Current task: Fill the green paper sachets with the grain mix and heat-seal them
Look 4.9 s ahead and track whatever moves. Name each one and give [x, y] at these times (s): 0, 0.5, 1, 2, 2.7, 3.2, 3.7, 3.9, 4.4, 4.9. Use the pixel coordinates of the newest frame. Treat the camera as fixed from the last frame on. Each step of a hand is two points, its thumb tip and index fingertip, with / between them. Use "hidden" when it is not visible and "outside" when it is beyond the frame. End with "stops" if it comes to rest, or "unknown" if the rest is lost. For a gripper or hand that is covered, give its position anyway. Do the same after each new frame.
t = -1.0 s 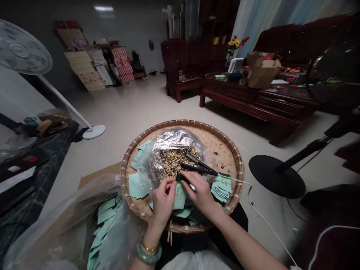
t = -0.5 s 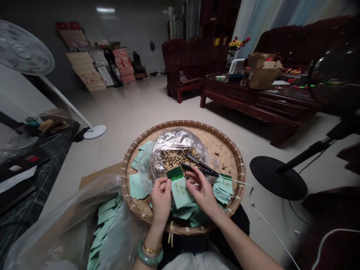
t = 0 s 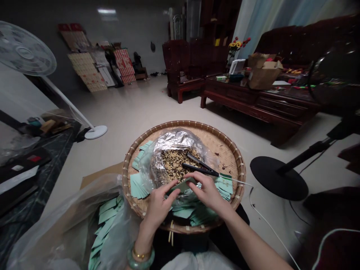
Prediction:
green paper sachet: [180, 187] [179, 185] [181, 188] [178, 188] [175, 185] [168, 182] [164, 181] [164, 182] [168, 183] [170, 180]
left hand: [177, 190]/[179, 182] [176, 187]/[179, 183] [176, 190]/[180, 184] [170, 187]/[171, 180] [170, 192]/[172, 176] [166, 187]/[165, 175] [163, 187]/[160, 175] [164, 187]/[161, 175] [167, 187]/[165, 175] [169, 184]/[166, 172]
right hand: [190, 182]/[183, 178] [189, 181]/[182, 172] [186, 181]/[187, 180] [182, 186]/[175, 186] [178, 183]/[172, 183] [190, 173]/[186, 170] [185, 182]/[176, 170] [184, 180]/[178, 174] [180, 174]/[176, 170] [178, 171]/[172, 166]

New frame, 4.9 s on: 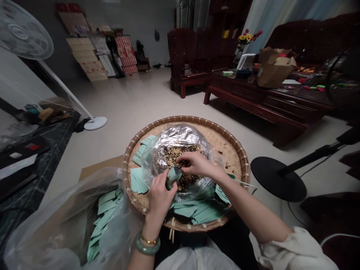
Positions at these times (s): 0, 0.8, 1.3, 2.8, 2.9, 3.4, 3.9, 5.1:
left hand: [172, 181]/[169, 169] [173, 180]/[169, 168] [171, 181]/[168, 169] [173, 180]/[168, 168] [173, 180]/[168, 168] [173, 180]/[169, 168] [173, 180]/[170, 168] [177, 183]/[174, 179]
right hand: [182, 169]/[176, 164] [183, 163]/[173, 158] [176, 163]/[167, 150] [181, 169]/[173, 168] [181, 169]/[174, 172] [179, 161]/[175, 159] [182, 162]/[174, 157] [182, 171]/[186, 172]

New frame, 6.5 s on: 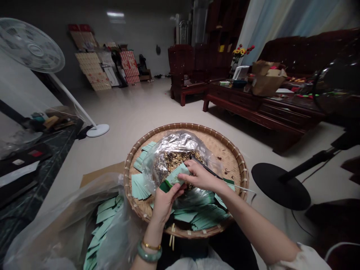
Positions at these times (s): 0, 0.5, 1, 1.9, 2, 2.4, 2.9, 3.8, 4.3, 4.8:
green paper sachet: [175, 177] [175, 177] [176, 176] [182, 187] [182, 190] [182, 187] [180, 187] [186, 188] stops
black handheld heat sealer: [207, 169] [207, 169] [207, 169] [207, 169] [207, 169] [207, 169] [200, 166] [197, 174] stops
left hand: [180, 184]/[177, 176] [179, 181]/[176, 176] [181, 183]/[177, 181] [178, 179]/[180, 177] [181, 181]/[181, 180] [186, 185]/[186, 184] [186, 187]/[183, 181] [194, 192]/[190, 184] [187, 184]/[188, 183] [189, 186]/[190, 183]
right hand: [178, 176]/[188, 183] [180, 171]/[183, 165] [183, 170]/[189, 176] [181, 173]/[185, 180] [180, 176]/[184, 181] [190, 167]/[189, 165] [200, 172]/[199, 160] [195, 177]/[190, 171] [195, 173]/[191, 168] [194, 177]/[191, 170]

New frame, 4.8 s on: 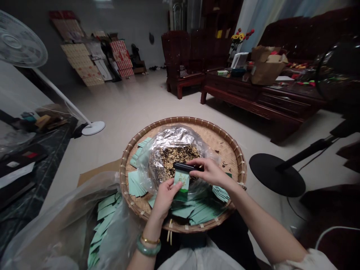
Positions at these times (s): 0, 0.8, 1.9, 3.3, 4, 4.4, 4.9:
black handheld heat sealer: [191, 168] [191, 177] [192, 176] [186, 176] stops
left hand: [184, 183]/[185, 180] [182, 187]/[180, 181] [185, 190]/[184, 182] [177, 173]/[178, 171] stops
right hand: [190, 173]/[186, 166] [196, 187]/[190, 165] [196, 182]/[191, 169] [180, 178]/[180, 180] stops

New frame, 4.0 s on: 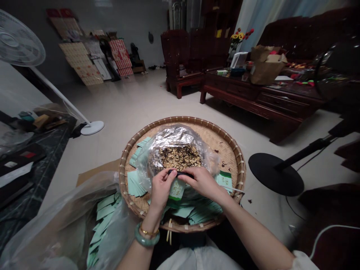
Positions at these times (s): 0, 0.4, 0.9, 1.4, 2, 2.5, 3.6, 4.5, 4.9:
black handheld heat sealer: [186, 175] [185, 175] [185, 175] [188, 167] [188, 172] [186, 174] stops
left hand: [177, 171]/[177, 170] [177, 171]/[177, 170] [176, 170]/[177, 169] [181, 180]/[176, 170] [179, 175]/[175, 167] [178, 172]/[176, 170] stops
right hand: [179, 177]/[179, 177] [178, 176]/[179, 178] [179, 176]/[180, 178] [186, 168]/[184, 170] [183, 174]/[182, 174] [180, 179]/[180, 177] stops

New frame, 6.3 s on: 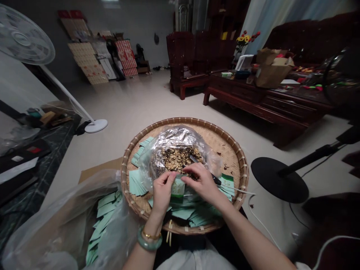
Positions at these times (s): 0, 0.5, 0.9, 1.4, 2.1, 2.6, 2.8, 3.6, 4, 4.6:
green paper sachet: [177, 188] [178, 181] [174, 181] [174, 182] [179, 190] [178, 188] [178, 189] [177, 189] [178, 183] [177, 186]
black handheld heat sealer: [204, 168] [204, 168] [204, 168] [197, 168] [190, 172] [189, 173] [189, 174] [189, 173] [191, 167] [206, 169]
left hand: [176, 173]/[179, 175] [179, 180]/[172, 165] [177, 177]/[176, 173] [178, 179]/[176, 173] [186, 183]/[184, 181] [180, 169]/[180, 166] [180, 169]/[180, 168] [179, 169]/[179, 166] [183, 176]/[178, 166] [177, 172]/[179, 173]
right hand: [182, 177]/[183, 173] [184, 172]/[187, 178] [191, 168]/[189, 165] [197, 173]/[197, 160] [189, 176]/[185, 169] [188, 177]/[182, 171] [188, 178]/[182, 171] [186, 178]/[182, 171] [191, 170]/[187, 163] [181, 174]/[184, 174]

